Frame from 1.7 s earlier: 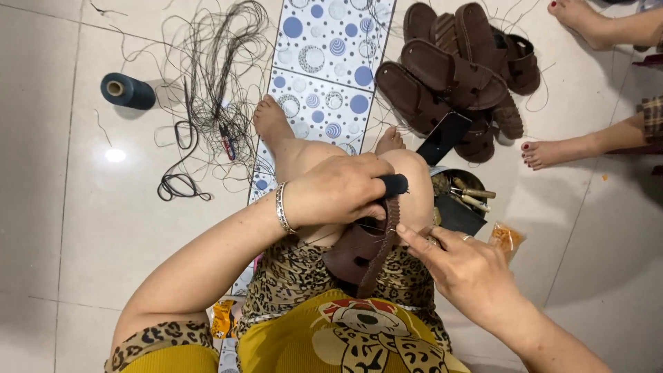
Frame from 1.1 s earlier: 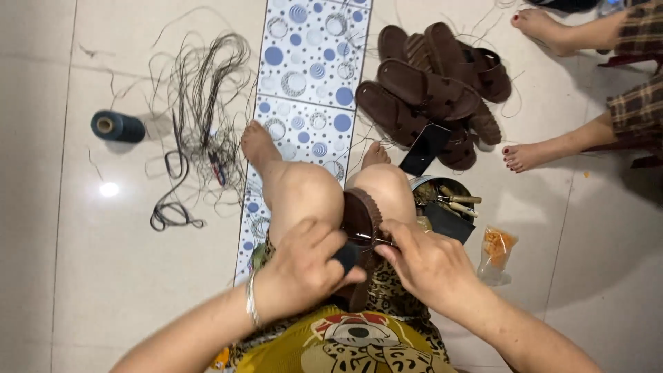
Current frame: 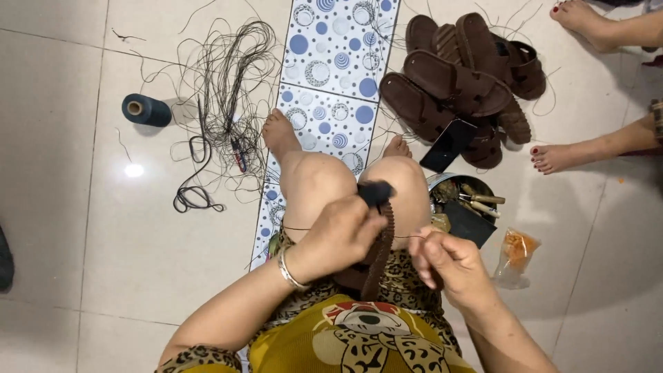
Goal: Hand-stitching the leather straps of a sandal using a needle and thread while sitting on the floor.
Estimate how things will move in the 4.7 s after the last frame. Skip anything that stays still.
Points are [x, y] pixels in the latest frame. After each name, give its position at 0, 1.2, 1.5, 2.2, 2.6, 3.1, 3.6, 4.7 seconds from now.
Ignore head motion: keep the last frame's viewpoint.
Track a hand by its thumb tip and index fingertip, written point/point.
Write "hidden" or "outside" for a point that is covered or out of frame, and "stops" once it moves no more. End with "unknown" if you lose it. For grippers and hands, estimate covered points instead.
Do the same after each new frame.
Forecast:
brown sandal: [373, 254] [375, 210] [367, 236] [364, 238] [368, 236] [367, 245] [366, 244] [365, 236]
stitching awl: [427, 249] [381, 255] [404, 249] [390, 256] [366, 233] [528, 238] [480, 245] hidden
dark stitching thread: [404, 236] [337, 252] [385, 236] [333, 232] [329, 224] [416, 228] [415, 229] [297, 219]
left hand: [379, 228]/[381, 206] [357, 256]/[375, 222] [357, 271]/[335, 254] [315, 222]/[303, 233] [306, 223]/[301, 196] [351, 239]/[355, 220] [364, 217]/[356, 251] [197, 192]/[180, 194]
right hand: [428, 250]/[423, 271] [371, 251]/[370, 237] [383, 244]/[377, 226] [373, 249]/[366, 230] [363, 242]/[356, 222] [521, 215]/[524, 214] [457, 237]/[460, 202] [442, 242]/[419, 217]

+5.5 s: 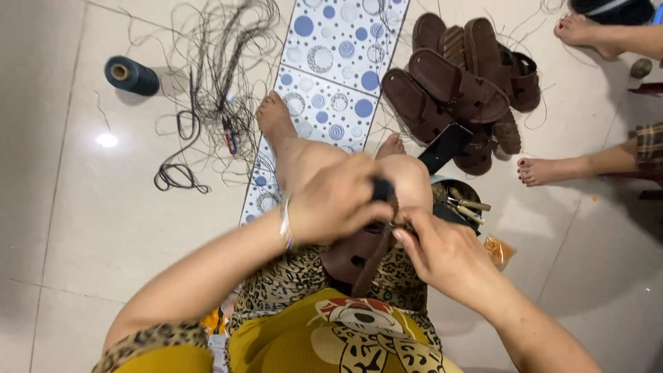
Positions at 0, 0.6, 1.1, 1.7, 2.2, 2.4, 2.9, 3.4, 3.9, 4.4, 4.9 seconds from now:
brown sandal: [360, 252] [374, 253] [374, 241] [372, 240] [374, 235] [372, 237] [367, 241] [367, 241] [378, 204] [366, 239] [361, 249]
stitching awl: [399, 224] [394, 229] [401, 230] [392, 225] [451, 239] [452, 263] [457, 263] [462, 263] [468, 263] [403, 231] [387, 215]
dark stitching thread: [295, 208] [300, 210] [304, 211] [297, 213] [413, 232] [410, 244] [384, 228] [317, 194] [314, 193] [330, 214] [366, 220]
left hand: [392, 224]/[360, 206] [369, 233]/[366, 230] [368, 237]/[366, 221] [364, 230]/[356, 200] [362, 219]/[359, 209] [360, 214]/[353, 217] [346, 240]/[344, 239] [248, 102]/[281, 113] [397, 269]/[391, 249] [323, 170]/[316, 178] [378, 203]/[371, 193]
right hand: [404, 231]/[403, 220] [422, 246]/[414, 218] [430, 250]/[408, 228] [405, 231]/[409, 217] [460, 250]/[448, 233] [431, 263]/[441, 290] [541, 199]/[547, 199] [418, 253]/[408, 251] [437, 260]/[433, 249] [431, 252]/[405, 231] [399, 229]/[407, 215]

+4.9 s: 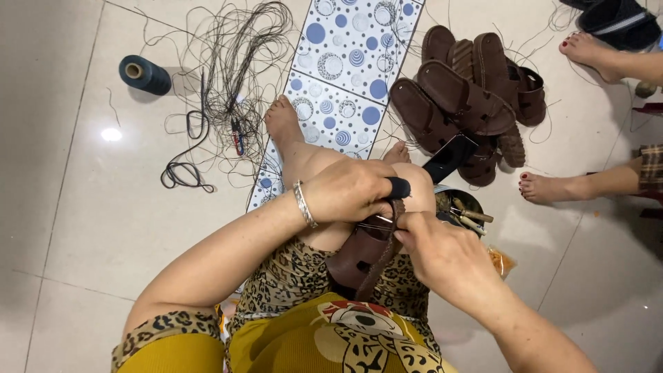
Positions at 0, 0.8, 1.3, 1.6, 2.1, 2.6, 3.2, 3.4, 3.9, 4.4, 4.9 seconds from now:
brown sandal: [365, 254] [380, 248] [376, 250] [367, 247] [367, 247] [367, 247] [367, 247] [367, 247] [364, 257] [380, 217] [375, 260]
stitching awl: [392, 222] [425, 248] [448, 266] [446, 254] [443, 235] [441, 218] [419, 231] [411, 235] [400, 228] [427, 235] [453, 241]
dark stitching thread: [371, 226] [303, 220] [404, 256] [305, 223] [415, 223] [323, 193] [329, 208] [331, 214] [373, 228] [302, 221] [419, 238]
left hand: [384, 209]/[377, 199] [385, 244]/[383, 233] [376, 214]/[385, 195] [400, 258]/[410, 238] [351, 206]/[375, 191] [214, 84]/[229, 101] [196, 147]/[186, 148] [314, 172]/[310, 164] [384, 211]/[375, 201] [391, 278]/[390, 273] [379, 231]/[383, 216]
right hand: [404, 235]/[412, 222] [448, 258]/[434, 227] [431, 263]/[437, 288] [408, 256]/[401, 240] [457, 241]/[467, 207] [444, 215]/[432, 239] [451, 255]/[439, 222] [439, 260]/[415, 234] [418, 243]/[419, 227] [422, 245]/[416, 222] [491, 280]/[458, 226]

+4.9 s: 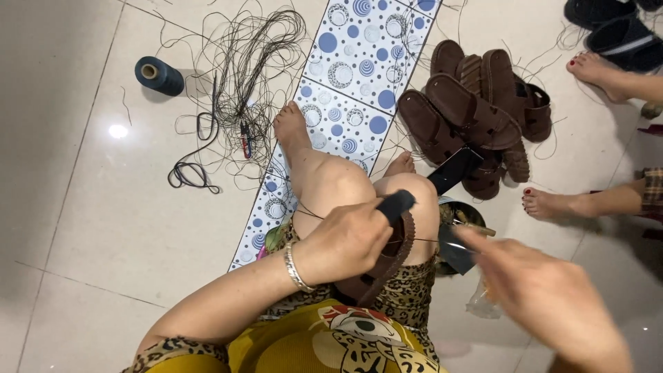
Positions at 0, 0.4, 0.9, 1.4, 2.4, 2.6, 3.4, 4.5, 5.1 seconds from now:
stitching awl: [456, 245] [428, 270] [432, 260] [638, 237] [469, 234] [419, 235] [400, 223] [470, 245] [423, 259]
dark stitching thread: [423, 240] [412, 258] [410, 241] [417, 242] [344, 217] [327, 218] hidden [426, 237] [309, 228]
left hand: [384, 232]/[389, 218] [379, 226]/[383, 224] [383, 249]/[396, 230] [349, 243]/[326, 255] [267, 134]/[290, 174] [225, 163]/[209, 158] [398, 219]/[369, 201] [391, 228]/[395, 199] [392, 262]/[406, 236]
right hand: [493, 284]/[461, 230] [437, 280]/[437, 301] [405, 253]/[403, 243] [571, 205]/[578, 209] [452, 252]/[451, 202] [448, 257]/[425, 232] [416, 234]/[416, 221] [472, 253]/[458, 239] [421, 245]/[421, 235]

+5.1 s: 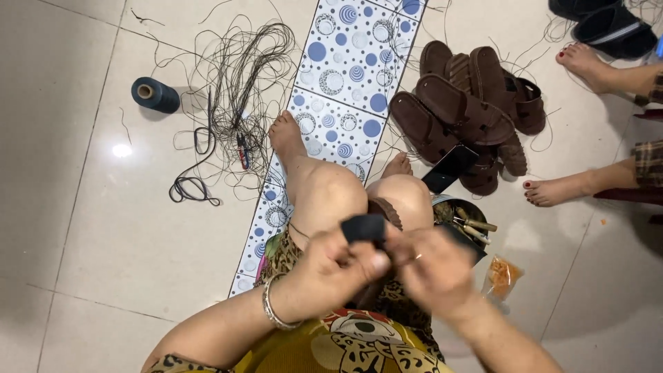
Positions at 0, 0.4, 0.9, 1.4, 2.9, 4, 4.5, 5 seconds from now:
brown sandal: [381, 218] [381, 218] [381, 218] [379, 249] hidden hidden hidden hidden
stitching awl: [414, 257] hidden hidden hidden hidden [407, 65] [403, 70] [394, 58]
dark stitching thread: [298, 230] [413, 217] [318, 206] [315, 188] hidden hidden hidden hidden
left hand: [377, 259]/[391, 233] [331, 235]/[348, 227] [228, 129]/[245, 151] [189, 200]/[201, 199] [292, 64]/[285, 62] [296, 47]/[287, 48] [260, 32]/[247, 34] [254, 48]/[232, 52]
right hand: [412, 243]/[411, 233] [519, 198]/[529, 176] [431, 217]/[418, 246] [397, 216]/[400, 179] [442, 70]/[441, 69] [407, 36]/[402, 36] [394, 57]/[392, 59] [386, 51]/[390, 53]

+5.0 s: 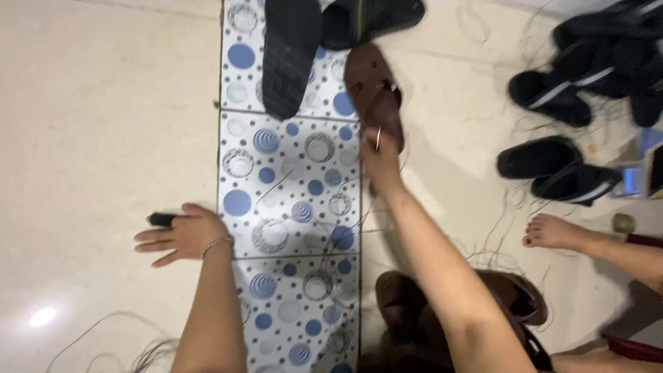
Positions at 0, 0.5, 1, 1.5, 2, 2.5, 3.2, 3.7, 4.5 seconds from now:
stitching awl: [377, 145] [392, 166] [324, 74] hidden hidden hidden [380, 265] [347, 269] hidden
brown sandal: [375, 98] [370, 144] hidden hidden hidden [521, 339] stops
black sandal with gray-striped strap: [290, 52] [290, 52] [296, 20] outside [308, 100] [299, 332] [344, 225] [327, 239] [336, 299]
black sandal with gold-trimmed strap: [373, 19] [373, 19] [373, 19] outside [362, 119] [354, 296] [338, 313] [347, 275] [334, 328]
left hand: [184, 205]/[156, 219] [196, 212]/[198, 233] [209, 208]/[186, 229] [200, 207]/[172, 228] [198, 215]/[168, 235] [188, 238]/[180, 257] [159, 224]/[140, 236] [166, 156]/[106, 174] outside
right hand: [363, 143]/[367, 134] [398, 185]/[385, 183] [304, 65]/[320, 73] outside [332, 132]/[337, 137] [338, 367]/[346, 344] [366, 269]/[374, 237] [352, 278]/[359, 235] [361, 334]/[357, 280]

